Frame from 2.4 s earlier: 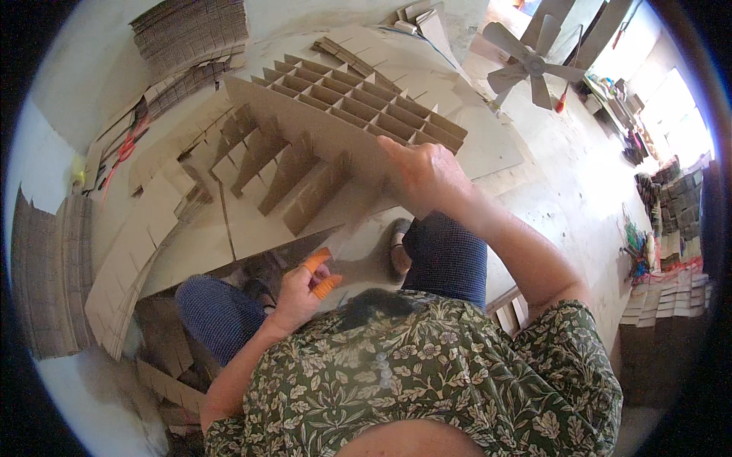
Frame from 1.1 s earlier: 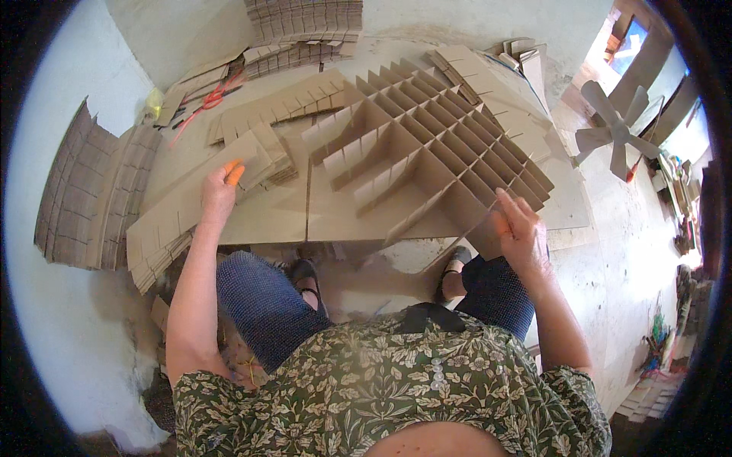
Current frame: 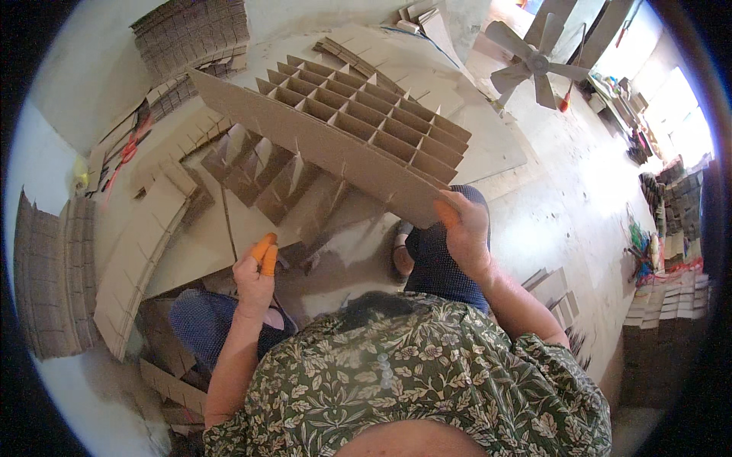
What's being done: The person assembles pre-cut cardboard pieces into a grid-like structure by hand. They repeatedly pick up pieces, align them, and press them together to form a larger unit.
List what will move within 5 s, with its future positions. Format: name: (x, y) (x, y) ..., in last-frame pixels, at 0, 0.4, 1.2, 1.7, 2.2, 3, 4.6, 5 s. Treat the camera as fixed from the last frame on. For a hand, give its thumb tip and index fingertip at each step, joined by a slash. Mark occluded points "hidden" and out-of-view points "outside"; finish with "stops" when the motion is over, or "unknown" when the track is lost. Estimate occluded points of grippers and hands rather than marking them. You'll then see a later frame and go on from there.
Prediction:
wide slotted cardboard strip: (326, 143) (322, 167) (307, 171) hidden hidden hidden hidden hidden
wide slotted cardboard strip: (137, 251) (137, 251) (135, 258) (235, 233) (295, 164) (300, 164) (282, 185) hidden
left hand: (273, 248)/(272, 237) (276, 247)/(276, 236) (163, 207)/(159, 207) (328, 272)/(328, 248) (246, 244)/(248, 230) (254, 238)/(257, 228) (166, 235)/(156, 227) (168, 222)/(159, 211)
right hand: (438, 202)/(438, 192) (412, 216)/(412, 208) (423, 205)/(422, 187) (368, 187)/(356, 192) (432, 210)/(428, 204) (410, 211)/(411, 204) (299, 172)/(293, 157) (279, 184)/(275, 184)

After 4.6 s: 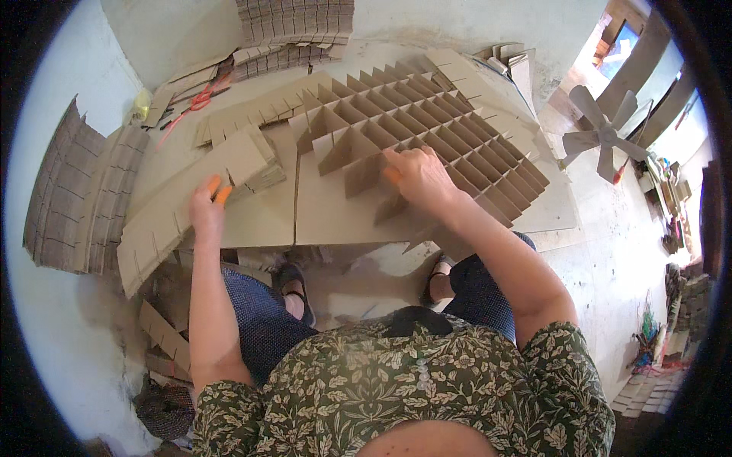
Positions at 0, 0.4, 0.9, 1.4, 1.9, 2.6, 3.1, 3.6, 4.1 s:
wide slotted cardboard strip: (189, 200) (201, 186) (226, 162) (449, 113) (431, 157) (398, 175) (391, 168) (390, 166) (385, 170)
left hand: (227, 190)/(218, 178) (236, 177)/(232, 163) (244, 183)/(243, 165) (301, 194)/(297, 175) (301, 194)/(304, 184) (310, 200)/(312, 190) (314, 202)/(316, 191) (316, 203)/(317, 193) (321, 205)/(322, 194)
right hand: (392, 172)/(390, 156) (385, 176)/(377, 175) (408, 186)/(391, 191) (515, 193)/(509, 183) (479, 238)/(481, 228) (457, 240)/(460, 234) (456, 237)/(457, 231) (455, 231)/(458, 211) (440, 235)/(430, 206)

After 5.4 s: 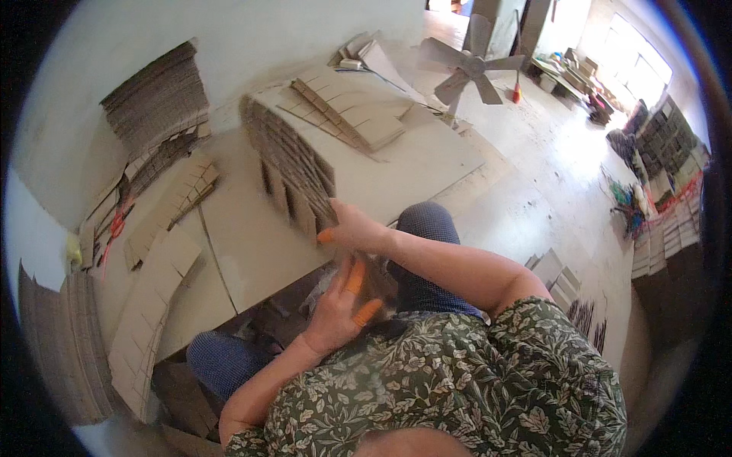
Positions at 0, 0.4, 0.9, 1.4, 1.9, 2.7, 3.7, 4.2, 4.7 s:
cardboard divider grid: (309, 194) (380, 142) (603, 246) (574, 333) (541, 348) (543, 336) (554, 364) (536, 368) (539, 344)
left hand: (371, 301)/(359, 266) (329, 304)/(330, 293) (292, 305)/(295, 300) (260, 312)/(261, 310) (258, 312)/(260, 310) (259, 327)/(262, 325) (268, 327)/(269, 327) (273, 327)/(272, 327) (273, 331)/(272, 326)
right hand: (318, 234)/(326, 216) (406, 193)/(398, 168) (586, 280)/(597, 265) (561, 358)/(583, 345) (515, 374)/(533, 361) (507, 350)/(510, 350) (513, 338)/(526, 326) (520, 359)/(542, 360) (531, 353)/(555, 355)

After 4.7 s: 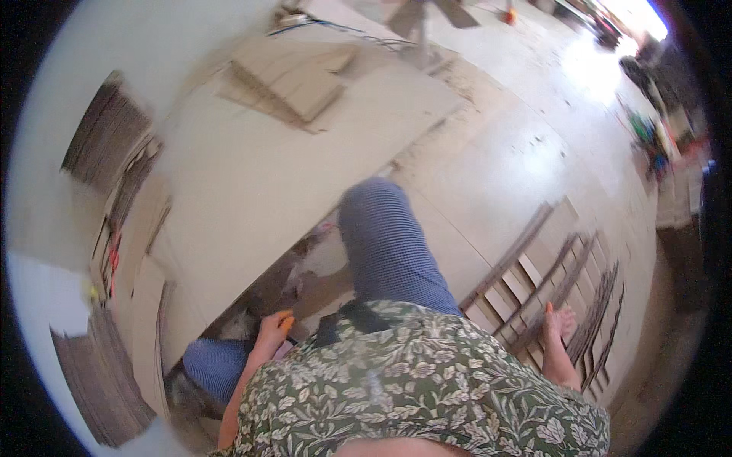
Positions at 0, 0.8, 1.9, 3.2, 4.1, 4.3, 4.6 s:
wide slotted cardboard strip: (288, 78) (288, 78) (287, 66) (238, 164) (242, 122) (234, 120) (214, 104)
narrow many-slotted cardboard strip: hidden (140, 222) (140, 222) (140, 222) (166, 207) (171, 208) (193, 210)
left hand: (291, 319)/(290, 313) (286, 317)/(285, 308) (273, 314)/(270, 304) (153, 228)/(133, 218) (199, 197)/(188, 185) (199, 187)/(196, 180) (215, 162)/(219, 157)
right hand: (547, 305)/(570, 307) (329, 105)/(344, 70) (346, 60)/(352, 58) (332, 192)/(337, 189) (342, 175)/(345, 173) (334, 175)/(340, 178) (316, 160)/(316, 155)

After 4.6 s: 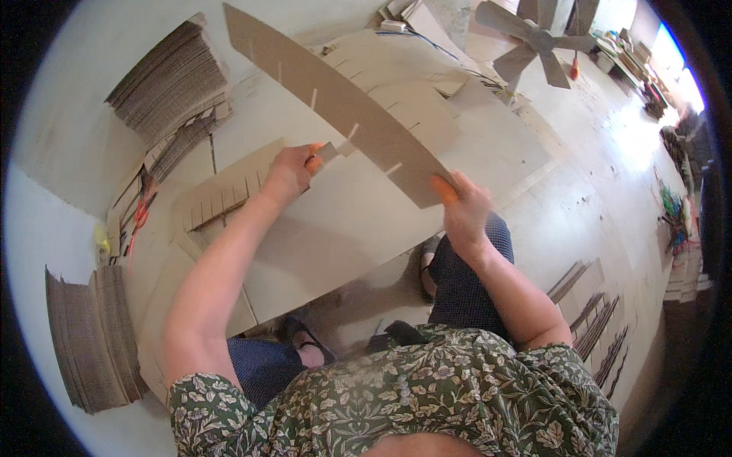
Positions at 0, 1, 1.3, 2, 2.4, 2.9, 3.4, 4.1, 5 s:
wide slotted cardboard strip: (341, 103) (354, 148) (335, 173) (308, 176) (315, 167) (313, 164) (314, 164) (312, 165) (323, 154)
narrow many-slotted cardboard strip: (269, 197) (336, 272) (341, 292) (357, 306) (367, 302) (362, 304) (363, 303) (349, 310) (349, 307)
wide slotted cardboard strip: (176, 304) (176, 304) (176, 304) (225, 378) (192, 340) (166, 303) (178, 335) (155, 315) (148, 301)
left hand: (313, 156)/(315, 154) (376, 204)/(376, 202) (376, 208)/(377, 202) (247, 374)/(227, 352) (182, 315)/(171, 316) (170, 277)/(150, 270) (161, 285)/(148, 288) (194, 300)/(170, 271) (262, 200)/(255, 175)
right hand: (433, 183)/(433, 178) (432, 204)/(434, 203) (422, 215)/(425, 212) (387, 194)/(376, 167) (405, 193)/(390, 171) (415, 199)/(394, 174) (421, 199)/(397, 173) (410, 200)/(386, 170) (415, 206)/(391, 171)

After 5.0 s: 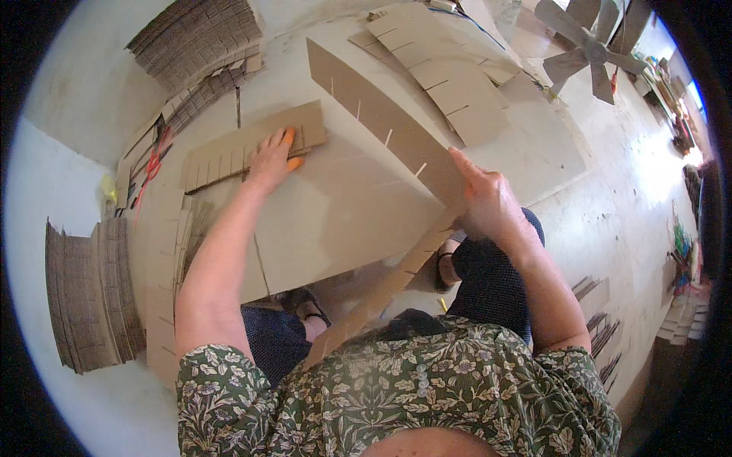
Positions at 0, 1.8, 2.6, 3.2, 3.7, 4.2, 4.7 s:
wide slotted cardboard strip: (389, 120) (387, 121) (394, 128) (365, 109) (360, 131) (364, 131) (358, 129)
narrow many-slotted cardboard strip: (252, 146) (318, 253) (379, 241) (366, 249) (359, 259) (369, 252) (370, 255)
narrow many-slotted cardboard strip: hidden (279, 182) (280, 174) (303, 222) (313, 242) (326, 226) (337, 231)
left hand: (295, 162)/(290, 133) (390, 164)/(386, 165) (356, 151)/(338, 125) (317, 124)/(312, 128) (345, 146)/(343, 151) (276, 162)/(263, 139) (284, 137)/(280, 133)
right hand: (472, 190)/(454, 150) (459, 199)/(447, 153) (461, 188)/(449, 149) (449, 179)/(449, 172) (433, 180)/(435, 172) (427, 174)/(427, 166) (433, 176)/(433, 169)

